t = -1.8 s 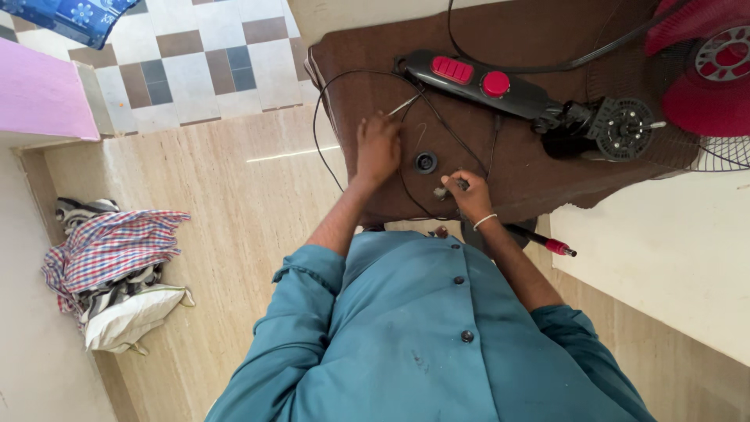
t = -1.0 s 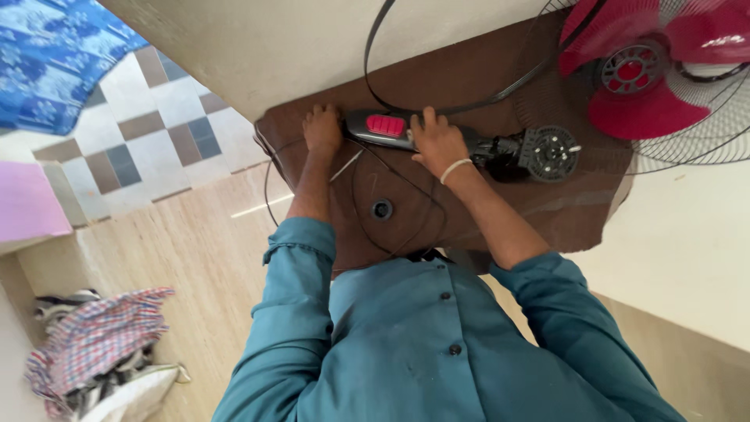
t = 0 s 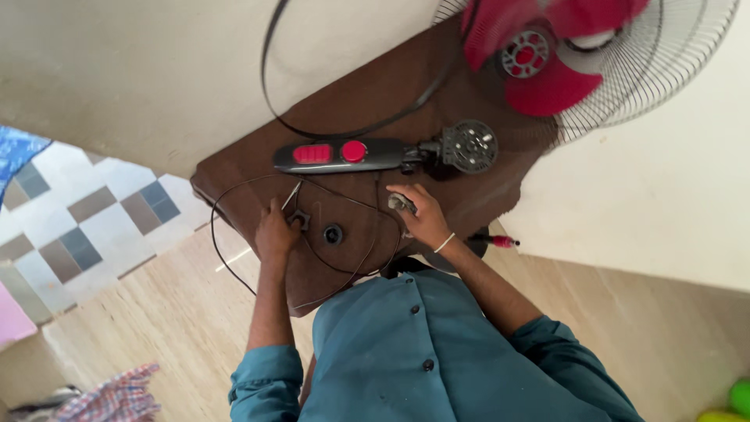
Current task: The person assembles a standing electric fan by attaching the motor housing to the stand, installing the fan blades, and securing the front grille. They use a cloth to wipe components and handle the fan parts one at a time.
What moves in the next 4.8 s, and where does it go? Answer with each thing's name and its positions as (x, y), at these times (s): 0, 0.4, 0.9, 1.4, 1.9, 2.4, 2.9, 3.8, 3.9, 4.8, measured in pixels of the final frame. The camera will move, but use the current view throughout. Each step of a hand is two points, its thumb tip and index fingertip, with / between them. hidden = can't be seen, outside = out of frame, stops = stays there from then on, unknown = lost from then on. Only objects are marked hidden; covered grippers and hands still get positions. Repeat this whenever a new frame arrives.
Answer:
dirty grey cloth rag: (400, 204) (473, 229) (582, 222) (587, 183) (578, 163) (567, 195) (567, 205) (583, 199) (581, 198) (564, 178)
black star-shaped lock nut: (300, 219) (319, 246) stops
black grille rim ring: (369, 41) (369, 41) (356, 43) (263, 116) (316, 208) (327, 206) (308, 214) (304, 213) (301, 214) (305, 224)
black wire rear grille: (525, 54) (525, 54) (525, 54) (525, 54) (525, 54) (525, 54) (525, 54) (525, 54) (525, 54) (520, 75)
left hand: (297, 222)/(276, 199) (294, 158)/(273, 138) (250, 73)/(253, 72) (148, 204)/(172, 203) (231, 276)/(243, 277) (253, 271)/(262, 271) (224, 270)/(233, 271) (249, 271)/(235, 270) (249, 273)/(236, 272) (258, 246)/(239, 239)
right hand: (397, 208)/(389, 189) (474, 228)/(463, 223) (610, 182)/(610, 179) (615, 151)/(615, 146) (613, 125)/(610, 122) (595, 160)/(595, 156) (600, 170)/(597, 168) (616, 154)/(638, 158) (607, 151)/(626, 156) (591, 142)/(598, 145)

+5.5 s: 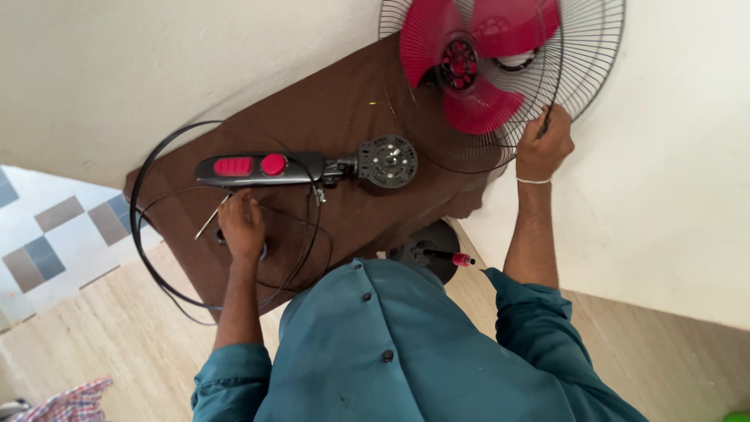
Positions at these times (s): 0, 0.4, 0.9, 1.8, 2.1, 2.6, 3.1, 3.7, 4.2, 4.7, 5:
dirty grey cloth rag: (544, 124) (597, 133) (595, 199) (519, 203) (509, 211) (498, 225) (483, 212) (481, 216) (490, 208) (480, 203) (477, 203)
black wire rear grille: (459, 64) (505, 25) (596, 3) (398, 136) (392, 149) (380, 159) (377, 153) (381, 164) (390, 160) (382, 162) (381, 163)
left hand: (253, 201)/(249, 192) (253, 188)/(251, 177) (295, 174)/(297, 130) (269, 179)/(284, 136) (260, 179)/(280, 139) (259, 178)/(272, 138) (269, 191)/(270, 151) (280, 208)/(279, 167) (291, 205)/(288, 169) (291, 212)/(286, 177) (292, 212)/(286, 178)
right hand: (546, 117)/(554, 107) (608, 114)/(618, 102) (693, 181)/(692, 199) (574, 174)/(534, 154) (588, 174)/(542, 143) (535, 198)/(506, 169) (508, 172)/(495, 159) (501, 185)/(491, 169) (513, 175)/(502, 163) (499, 168)/(489, 160) (496, 169)/(485, 161)

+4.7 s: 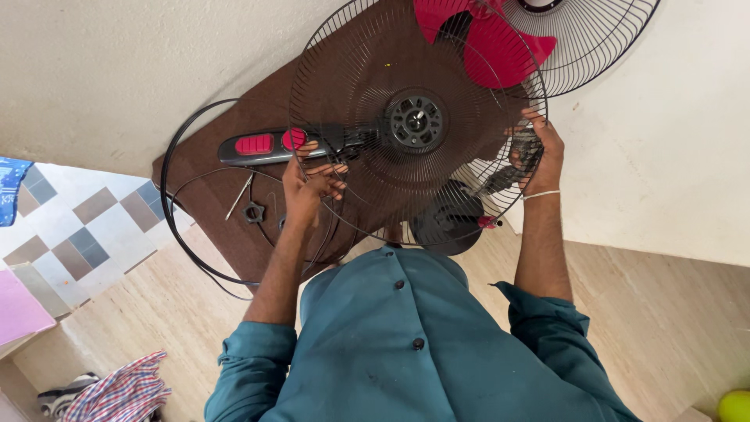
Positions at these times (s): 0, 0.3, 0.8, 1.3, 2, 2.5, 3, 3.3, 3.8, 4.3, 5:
dirty grey cloth rag: (518, 161) (514, 160) (511, 160) (507, 168) (508, 162) (508, 162) (506, 173) (507, 173) (510, 159) (510, 152) (509, 150)
left hand: (322, 180)/(314, 144) (323, 181)/(314, 146) (326, 184)/(317, 146) (325, 182)/(317, 146) (329, 184)/(318, 147) (326, 182)/(318, 146) (321, 179)/(315, 143) (323, 182)/(316, 145) (327, 185)/(318, 151) (331, 189)/(321, 157) (337, 197)/(323, 163)
right hand: (540, 121)/(527, 113) (535, 122)/(522, 114) (532, 122)/(520, 115) (531, 130)/(520, 121) (531, 124)/(520, 117) (531, 127)/(521, 119) (527, 136)/(519, 128) (528, 136)/(519, 127) (529, 127)/(520, 119) (530, 116)/(519, 110) (531, 109)/(519, 102)

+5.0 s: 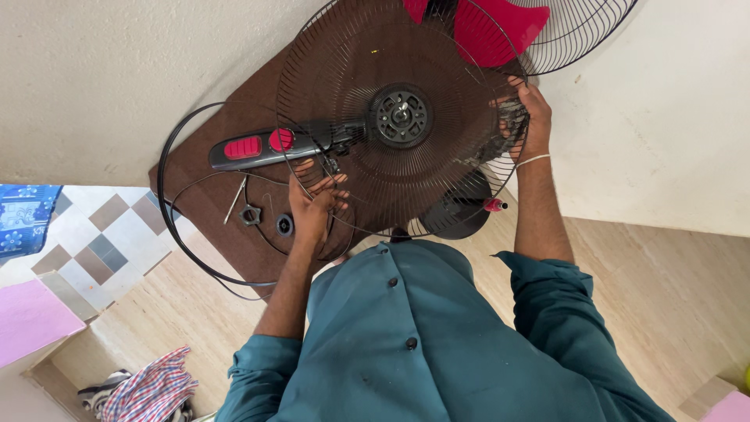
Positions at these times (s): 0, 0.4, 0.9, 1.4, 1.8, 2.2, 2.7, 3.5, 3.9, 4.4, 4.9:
dirty grey cloth rag: (504, 131) (505, 128) (506, 130) (504, 127) (505, 126) (506, 129) (504, 131) (525, 135) (551, 108) (362, 181) (389, 164)
black star-shaped lock nut: (251, 215) (251, 215) (251, 215) (251, 215) (251, 215) (251, 215) (251, 215) (251, 215) (251, 215) (252, 208) (250, 193)
black wire rear grille: (401, 115) (399, 114) (400, 115) (396, 115) (396, 116) (397, 113) (396, 114) (379, 118) stops
left hand: (329, 194)/(312, 162) (329, 195)/(311, 164) (328, 192)/(311, 162) (331, 193)/(314, 166) (331, 195)/(314, 167) (331, 191)/(313, 164) (328, 189)/(311, 161) (302, 174)/(295, 163) (233, 213)/(227, 209) (263, 223)/(255, 205) (262, 199)/(251, 197)
right hand: (524, 86)/(511, 80) (524, 84)/(511, 77) (523, 91)/(514, 78) (522, 85)/(511, 74) (520, 80)/(509, 70) (520, 85)/(510, 74) (518, 85)/(510, 73) (548, 86)/(542, 86) (594, 54)/(573, 58) (345, 155)/(345, 146) (384, 138)/(387, 109)

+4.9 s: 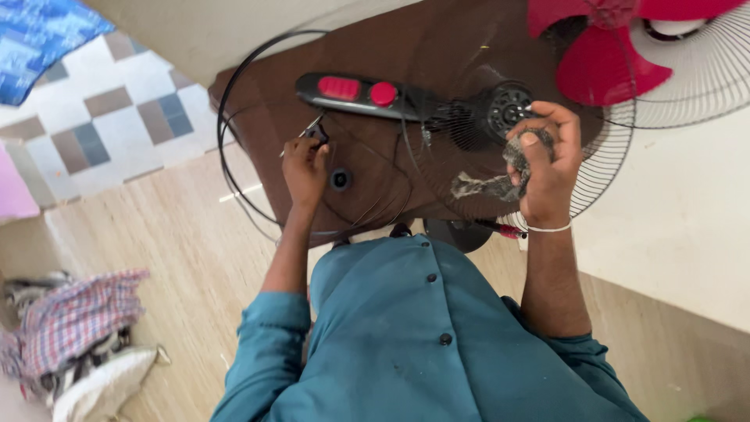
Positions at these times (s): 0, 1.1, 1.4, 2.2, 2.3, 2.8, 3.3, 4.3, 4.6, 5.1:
dirty grey cloth rag: (513, 164) (471, 151) (509, 160) (578, 196) (588, 202) (544, 177) (527, 166) (608, 366) (543, 168) (564, 166)
black star-shaped lock nut: (316, 137) (440, 142) (457, 146) (472, 129) (469, 120) (504, 127) (507, 130) (583, 356) (543, 121) (495, 107)
left hand: (326, 147)/(317, 141) (445, 157)/(444, 150) (454, 161)/(452, 150) (473, 158)/(479, 113) (471, 146)/(485, 104) (495, 148)/(507, 95) (500, 149)/(510, 94) (440, 106)/(447, 86) (455, 121)/(458, 104) (469, 130)/(475, 100)
right hand: (524, 138)/(537, 111) (475, 174)/(475, 147) (534, 167)/(531, 150) (641, 176)/(621, 184) (646, 172)/(627, 191) (510, 163)/(540, 108) (496, 160)/(522, 110) (682, 381)/(535, 311) (525, 144)/(551, 105) (492, 129)/(514, 93)

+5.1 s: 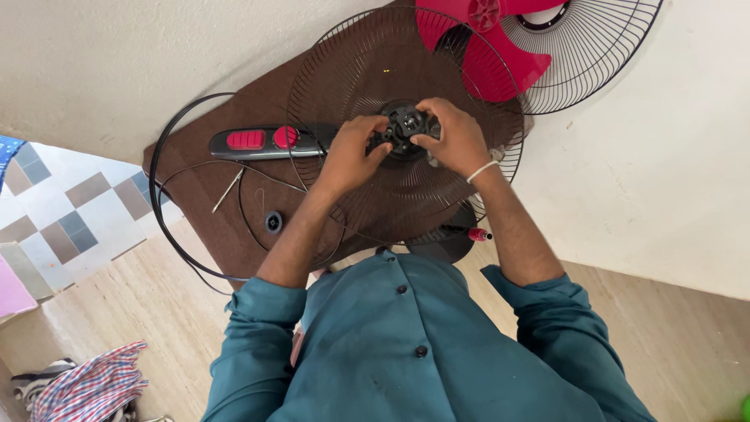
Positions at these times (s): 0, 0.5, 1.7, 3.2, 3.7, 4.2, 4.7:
left hand: (389, 148)/(386, 120) (397, 151)/(393, 115) (398, 153)/(393, 118) (389, 150)/(391, 138) (396, 153)/(391, 126) (395, 148)/(396, 119) (391, 147)/(393, 109)
right hand: (413, 142)/(421, 106) (414, 145)/(414, 117) (409, 146)/(412, 118) (415, 142)/(414, 115) (413, 144)/(417, 120) (411, 148)/(418, 125) (407, 153)/(422, 114)

